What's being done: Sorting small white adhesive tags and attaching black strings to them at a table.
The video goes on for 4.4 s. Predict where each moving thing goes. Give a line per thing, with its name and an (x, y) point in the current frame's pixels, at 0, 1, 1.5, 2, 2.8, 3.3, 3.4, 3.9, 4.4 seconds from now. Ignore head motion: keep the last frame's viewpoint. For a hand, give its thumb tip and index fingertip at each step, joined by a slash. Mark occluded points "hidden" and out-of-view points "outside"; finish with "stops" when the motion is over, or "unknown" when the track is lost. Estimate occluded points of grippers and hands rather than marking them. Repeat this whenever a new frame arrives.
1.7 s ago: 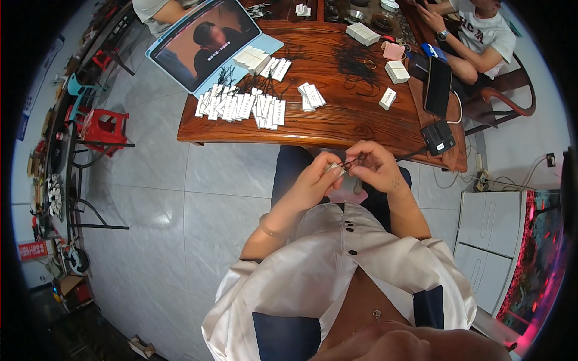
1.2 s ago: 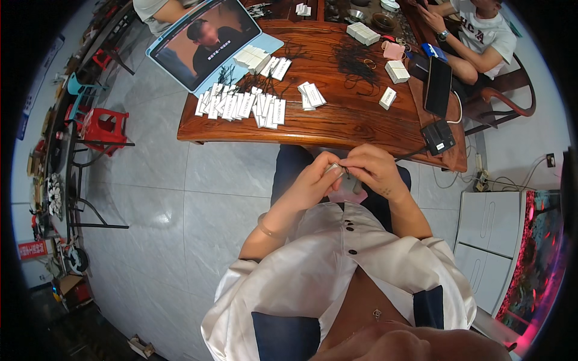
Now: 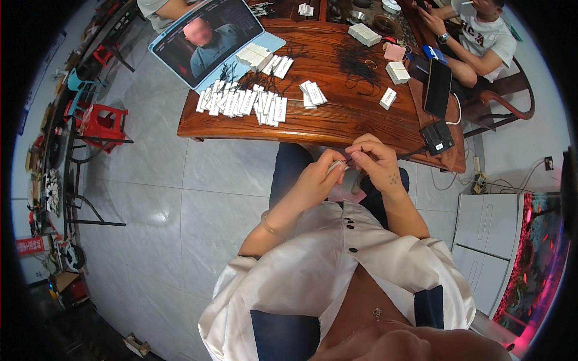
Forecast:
white paper tag: (337, 166) (335, 170) (338, 172) (337, 158) (336, 169) (338, 175) (338, 176) (341, 181) hidden
black string: (350, 162) (359, 158) (365, 165) (359, 141) hidden hidden hidden (347, 170) (348, 165)
left hand: (341, 166)/(341, 163) (340, 167)/(342, 170) (344, 173)/(345, 168) (342, 160)/(343, 164) (339, 164)/(339, 153) (332, 154)/(337, 150) (331, 153)/(335, 150) (340, 170)/(345, 168) (338, 160)/(342, 157)
right hand: (355, 153)/(349, 149) (366, 153)/(359, 146) (348, 166)/(347, 161) (350, 143)/(347, 147) (346, 161)/(344, 155) (335, 174)/(337, 167) (337, 174)/(339, 166) (348, 174)/(351, 163) (344, 169)/(350, 158)

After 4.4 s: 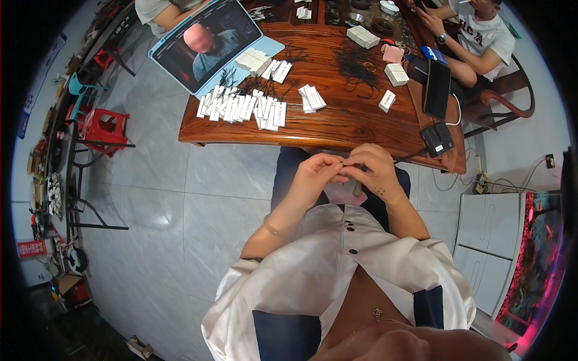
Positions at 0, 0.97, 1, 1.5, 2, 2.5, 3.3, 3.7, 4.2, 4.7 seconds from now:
white paper tag: hidden hidden hidden hidden (333, 176) hidden hidden (332, 179) (320, 165) (308, 151)
black string: (348, 169) (351, 159) (351, 159) (354, 160) (356, 165) (347, 151) (346, 164) (348, 162) (328, 146) (326, 130)
left hand: (337, 164)/(342, 161) (341, 166)/(347, 162) (341, 166)/(347, 163) (344, 168)/(350, 162) (344, 173)/(347, 172) (338, 165)/(343, 166) (340, 171)/(344, 171) (335, 168)/(339, 168) (311, 165)/(314, 165) (308, 152)/(306, 143)
right hand: (344, 172)/(349, 162) (356, 159)/(359, 154) (355, 160)/(358, 155) (361, 153)/(361, 150) (370, 144)/(368, 144) (346, 157)/(341, 148) (351, 163)/(351, 162) (342, 167)/(340, 160) (321, 154)/(320, 153) (324, 132)/(318, 135)

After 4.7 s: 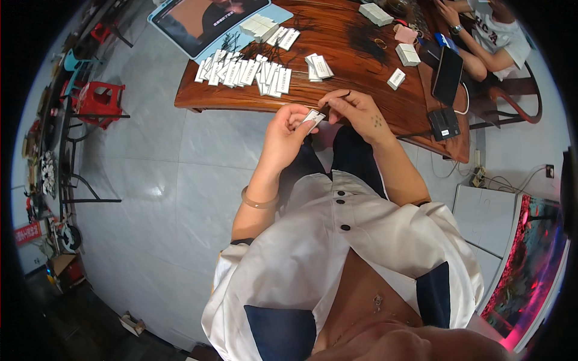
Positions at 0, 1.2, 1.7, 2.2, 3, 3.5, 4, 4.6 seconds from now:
white paper tag: (313, 119) (303, 95) (288, 79) stops
black string: (332, 101) (316, 75) hidden hidden hidden hidden hidden hidden
white paper tag: hidden hidden (319, 67) (320, 66) (321, 114) (321, 117) stops
left hand: (312, 122)/(310, 113) (301, 97)/(297, 88) (289, 81)/(281, 68) (307, 92)/(301, 82) (318, 104)/(328, 103) (323, 110)/(329, 112) (327, 114)/(334, 117) (323, 111)/(330, 115)
right hand: (330, 102)/(323, 105) (328, 81)/(327, 76) (325, 84)/(319, 52) (321, 83)/(323, 54) (326, 133)/(323, 97) (361, 102)/(371, 79) (391, 84)/(404, 70) (393, 81)/(407, 69)

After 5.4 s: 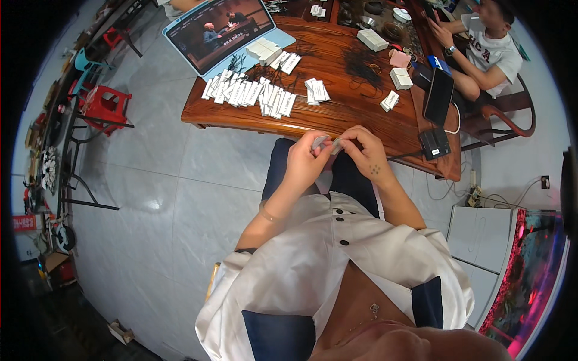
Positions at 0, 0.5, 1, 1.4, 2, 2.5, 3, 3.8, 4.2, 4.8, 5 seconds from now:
white paper tag: (319, 143) (329, 148) (320, 147) (320, 148) (320, 149) (319, 148) (318, 144) (319, 134) (332, 110) (343, 109) (349, 109)
left hand: (332, 146)/(326, 136) (337, 150)/(339, 142) (323, 142)/(330, 142) (324, 144)/(332, 139) (325, 146)/(334, 143) (324, 144)/(331, 147) (322, 139)/(328, 143) (321, 130)/(328, 132) (334, 110)/(341, 113) (343, 108)/(350, 112) (347, 108)/(354, 112)
right hand: (342, 145)/(341, 139) (338, 144)/(338, 137) (323, 165)/(324, 132) (324, 164)/(321, 134) (325, 163)/(319, 135) (325, 162)/(322, 134) (323, 161)/(321, 129) (349, 84)/(359, 49) (346, 78)/(348, 58) (344, 81)/(342, 64) (348, 76)/(346, 64)

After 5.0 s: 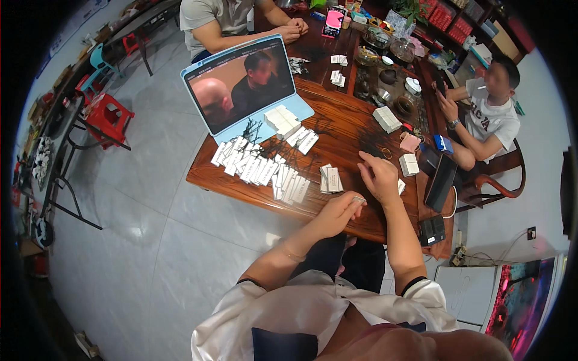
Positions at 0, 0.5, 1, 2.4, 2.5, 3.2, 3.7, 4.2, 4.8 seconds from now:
white paper tag: (359, 200) (364, 200) (360, 203) (349, 207) (350, 202) (366, 120) (355, 124) (357, 126) (363, 134)
left hand: (357, 200)/(363, 203) (363, 201)/(367, 203) (361, 202)/(364, 203) (353, 205)/(355, 207) (352, 202)/(354, 204) (371, 121)/(376, 123) (364, 124)/(366, 125) (364, 126)/(365, 128) (377, 137)/(375, 133)
right hand: (362, 165)/(363, 153) (369, 173)/(371, 160) (364, 110)/(365, 71) (409, 146)/(414, 136) (412, 144)/(414, 135) (396, 145)/(395, 144) (402, 146)/(402, 149) (400, 143)/(406, 145) (387, 153)/(390, 150)

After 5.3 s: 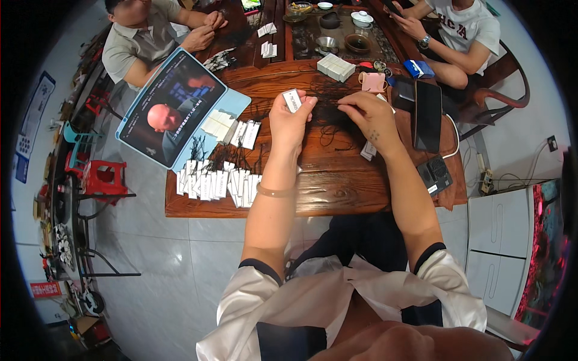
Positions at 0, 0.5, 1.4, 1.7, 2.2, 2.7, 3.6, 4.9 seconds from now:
white paper tag: (293, 101) (311, 105) (327, 106) (332, 106) hidden hidden hidden (335, 113)
black string: (332, 105) (326, 103) (336, 106) (339, 104) (334, 101) (332, 101) (332, 101) (346, 100)
left hand: (314, 99)/(305, 94) (331, 107)/(325, 100) (329, 106)/(334, 108) (334, 109)/(335, 107) (328, 113)/(329, 102) (325, 112)/(324, 103) (329, 107)/(327, 101) (340, 110)/(339, 106)
right hand: (342, 107)/(344, 101) (331, 120)/(330, 97) (340, 108)/(344, 107) (340, 110)/(346, 109) (339, 108)/(339, 103) (336, 109)/(336, 108) (339, 104)/(339, 105) (349, 101)/(341, 97)

